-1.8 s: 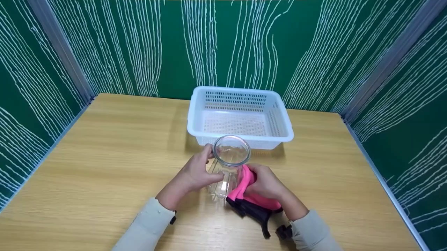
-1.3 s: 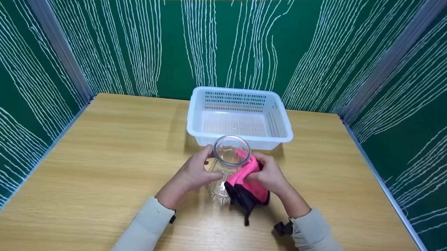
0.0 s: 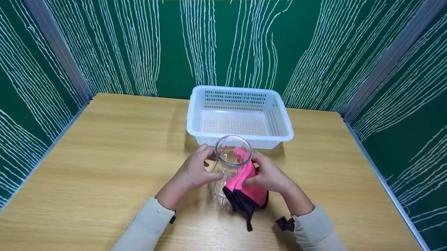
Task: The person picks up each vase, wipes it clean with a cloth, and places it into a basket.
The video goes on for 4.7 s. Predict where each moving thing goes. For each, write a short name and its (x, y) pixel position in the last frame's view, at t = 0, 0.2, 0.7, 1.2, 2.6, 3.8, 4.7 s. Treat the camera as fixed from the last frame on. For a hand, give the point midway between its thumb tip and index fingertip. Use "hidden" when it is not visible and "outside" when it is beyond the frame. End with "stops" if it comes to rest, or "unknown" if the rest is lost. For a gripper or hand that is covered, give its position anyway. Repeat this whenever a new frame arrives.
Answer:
pink and black cloth: (245, 186) (249, 191) (251, 199) (250, 198) (247, 177) (253, 199) (253, 179)
right hand: (248, 169) (249, 173) (249, 178) (246, 176) (254, 156) (251, 178) (262, 155)

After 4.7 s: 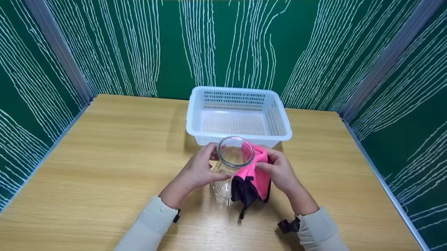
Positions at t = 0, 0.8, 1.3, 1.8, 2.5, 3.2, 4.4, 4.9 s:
pink and black cloth: (251, 178) (247, 183) (253, 197) (254, 202) (245, 181) (244, 178) (253, 199) (251, 195)
right hand: (261, 155) (251, 167) (251, 176) (251, 180) (253, 163) (251, 158) (248, 176) (249, 174)

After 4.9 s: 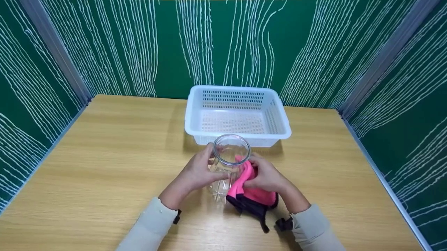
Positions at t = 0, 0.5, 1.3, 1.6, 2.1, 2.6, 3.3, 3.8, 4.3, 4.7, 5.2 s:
pink and black cloth: (251, 194) (243, 179) (242, 177) (246, 187) (251, 197) (250, 196) (241, 179) (246, 176) (241, 184) (247, 193) (248, 196)
right hand: (249, 173) (249, 161) (247, 159) (246, 167) (245, 176) (246, 172) (247, 157) (249, 153) (245, 166) (246, 174) (250, 175)

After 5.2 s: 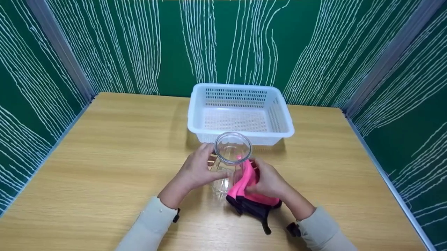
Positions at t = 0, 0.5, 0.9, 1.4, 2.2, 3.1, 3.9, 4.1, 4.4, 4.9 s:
pink and black cloth: (251, 195) (253, 190) (249, 182) (255, 172) (244, 178) (253, 196) (249, 185) (246, 178) stops
right hand: (253, 173) (254, 169) (256, 160) (263, 147) (249, 160) (249, 175) (253, 168) (252, 164) (248, 161) (248, 161)

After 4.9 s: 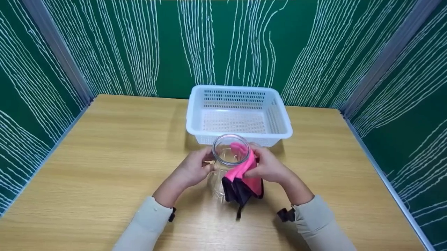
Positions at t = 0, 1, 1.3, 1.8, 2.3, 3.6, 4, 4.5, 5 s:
clear glass vase: (226, 168) (229, 168) (228, 168) (228, 167) (227, 167) (225, 106) (229, 100) (234, 97) (236, 107)
pink and black cloth: (243, 178) (266, 206) (269, 202) stops
left hand: (229, 159) (229, 158) (232, 164) (236, 166) (236, 166) (235, 103) (239, 98) (242, 98) (243, 109)
right hand: (247, 162) (265, 188) (273, 156) (264, 133) stops

